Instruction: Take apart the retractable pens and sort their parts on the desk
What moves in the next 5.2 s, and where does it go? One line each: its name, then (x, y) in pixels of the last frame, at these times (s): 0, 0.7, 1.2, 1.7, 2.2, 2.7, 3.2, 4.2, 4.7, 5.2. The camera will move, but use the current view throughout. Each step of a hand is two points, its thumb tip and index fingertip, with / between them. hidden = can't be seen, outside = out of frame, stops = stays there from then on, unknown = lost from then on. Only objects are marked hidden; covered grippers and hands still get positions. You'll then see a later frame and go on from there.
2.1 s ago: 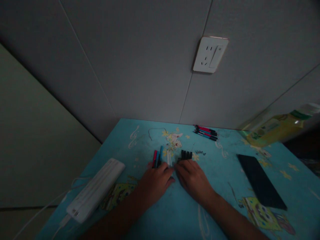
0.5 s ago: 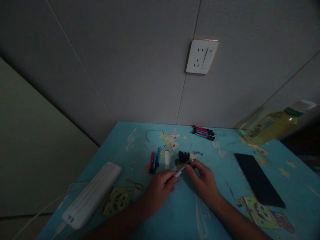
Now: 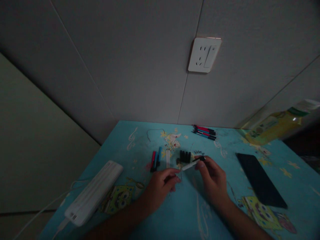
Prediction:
white pen barrel: (193, 163) hidden hidden hidden hidden hidden hidden (162, 162) stops
blue retractable pen: (204, 136) (204, 136) (204, 136) (204, 136) (204, 136) (204, 136) (204, 135) (182, 176) (180, 181) (178, 177)
left hand: (178, 178)/(181, 174) (150, 149)/(151, 146) (158, 155)/(160, 150) (166, 165)/(168, 154) (165, 170)/(167, 160) (163, 173)/(165, 164) (167, 171)/(173, 167) (170, 179)/(173, 179) (175, 184)/(177, 184) (175, 182)/(177, 180)
right hand: (197, 164)/(194, 161) (169, 163)/(164, 158) (166, 162)/(160, 157) (172, 152)/(169, 153) (170, 140)/(169, 140) (206, 138)/(202, 135) (215, 140)/(213, 139) (193, 177)/(194, 181) (191, 179)/(193, 188) (193, 179)/(189, 177)

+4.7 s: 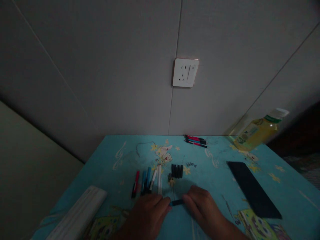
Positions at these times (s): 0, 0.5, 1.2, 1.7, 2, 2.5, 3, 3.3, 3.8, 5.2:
blue retractable pen: (171, 204) (168, 200) (169, 201) (168, 198) (168, 200) (166, 201) (169, 210) (167, 209) (168, 208) (160, 199)
left hand: (166, 207)/(169, 207) (166, 204)/(169, 202) (163, 204)/(165, 206) (162, 202)/(164, 203) (164, 203)/(165, 204) (165, 201)/(164, 203) (169, 211)/(166, 211) (167, 211)/(162, 217) (167, 210)/(163, 209) (157, 202)/(175, 191)
right hand: (183, 199)/(187, 210) (186, 199)/(181, 197) (188, 195)/(185, 195) (202, 170)/(200, 168) (201, 169)/(197, 168) (197, 176)/(194, 165) (176, 209)/(175, 208) (178, 213)/(173, 208) (179, 206)/(177, 205) (185, 194)/(179, 191)

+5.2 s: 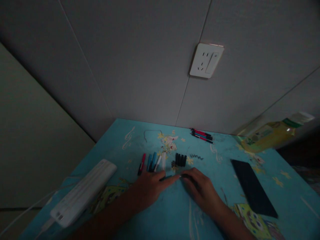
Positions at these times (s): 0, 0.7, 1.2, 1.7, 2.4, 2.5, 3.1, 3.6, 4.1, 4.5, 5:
black rubber pen grip: (186, 176) (195, 168) (187, 162) stops
white ink refill: (178, 176) (177, 165) (176, 166) (180, 173) (166, 156) (166, 155) (170, 162) (178, 160) (177, 165) (173, 168) (172, 166)
left hand: (160, 181)/(178, 175) (158, 176)/(173, 165) (159, 176)/(173, 166) (161, 181)/(176, 173) (152, 169)/(163, 157) (152, 170)/(163, 157) (155, 174)/(167, 162) (163, 178)/(174, 168) (163, 180)/(165, 179) (160, 179)/(165, 176) (162, 179)/(167, 178)
right hand: (187, 179)/(181, 175) (192, 166)/(189, 163) (190, 168)/(187, 159) (187, 176)/(182, 171) (175, 168)/(175, 170) (175, 168)/(175, 170) (174, 168)/(176, 173) (176, 170)/(172, 163) (181, 168)/(176, 158) (176, 171)/(170, 163) (174, 172)/(168, 162)

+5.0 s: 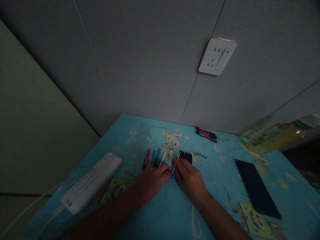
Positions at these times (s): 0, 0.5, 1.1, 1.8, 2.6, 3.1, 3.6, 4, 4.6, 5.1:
blue retractable pen: (171, 177) (177, 189) (170, 176) (169, 175) (170, 176) (171, 174) (176, 175) (173, 176) stops
left hand: (166, 176)/(170, 175) (172, 189)/(176, 186) (166, 175)/(167, 175) (166, 175)/(169, 175) (167, 176)/(172, 174) (169, 176)/(173, 170) (169, 185)/(178, 174) (171, 179)/(169, 171) (171, 178)/(170, 169) (171, 179)/(171, 172)
right hand: (177, 170)/(172, 159) (178, 170)/(173, 158) (179, 171)/(174, 160) (182, 171)/(177, 164) (242, 176)/(253, 176) (242, 176)/(254, 178) (188, 183)/(186, 168) (185, 184)/(183, 179) (180, 184)/(177, 182) (236, 172)/(228, 160)

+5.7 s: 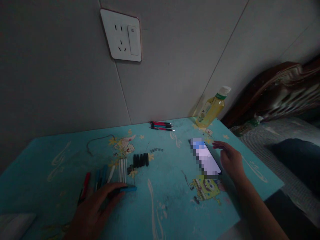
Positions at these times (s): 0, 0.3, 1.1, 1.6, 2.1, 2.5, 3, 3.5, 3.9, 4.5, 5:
blue retractable pen: (125, 189) (125, 191) (126, 191) (120, 190) (93, 193) (114, 205) (109, 199) (98, 186) (67, 173) (90, 188) hidden
left hand: (123, 196)/(124, 186) (121, 198)/(122, 185) (121, 199)/(122, 187) (117, 194)/(120, 182) (95, 192)/(96, 174) (118, 205)/(122, 193) (113, 201)/(117, 187) (105, 185)/(105, 173) (75, 174)/(74, 165) (89, 189)/(95, 188) (96, 190)/(100, 191)
right hand: (223, 153)/(215, 144) (225, 156)/(219, 148) (220, 158)/(213, 154) (156, 187)/(150, 180) (137, 185)/(138, 187) (138, 178)/(134, 178) (125, 145)/(125, 146) (126, 146)/(127, 145) (127, 148)/(125, 144) (145, 175)/(140, 173) (171, 139)/(169, 135)

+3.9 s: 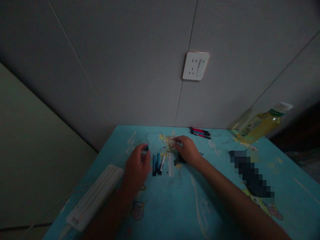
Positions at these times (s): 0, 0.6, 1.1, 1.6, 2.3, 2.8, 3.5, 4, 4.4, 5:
blue retractable pen: (146, 150) (153, 165) hidden hidden hidden (153, 161) stops
red retractable pen: (201, 135) (201, 135) (201, 135) (201, 135) (171, 171) (174, 178) (176, 180) (176, 178) (172, 175) (170, 172)
left hand: (150, 152)/(148, 146) (151, 166)/(155, 166) (155, 169)/(157, 170) (156, 167)/(156, 162) (167, 174)/(169, 162) (172, 182)/(176, 180) (174, 184)/(177, 179) (173, 181)/(176, 177) (170, 179)/(172, 173) (170, 177)/(172, 172)
right hand: (176, 144)/(174, 141) (193, 169)/(188, 166) (212, 145)/(209, 142) (214, 140)/(214, 141) (189, 171)/(187, 171) (183, 179)/(184, 183) (186, 181)/(183, 182) (188, 179)/(182, 176) (216, 151)/(212, 149) (206, 156)/(204, 155)

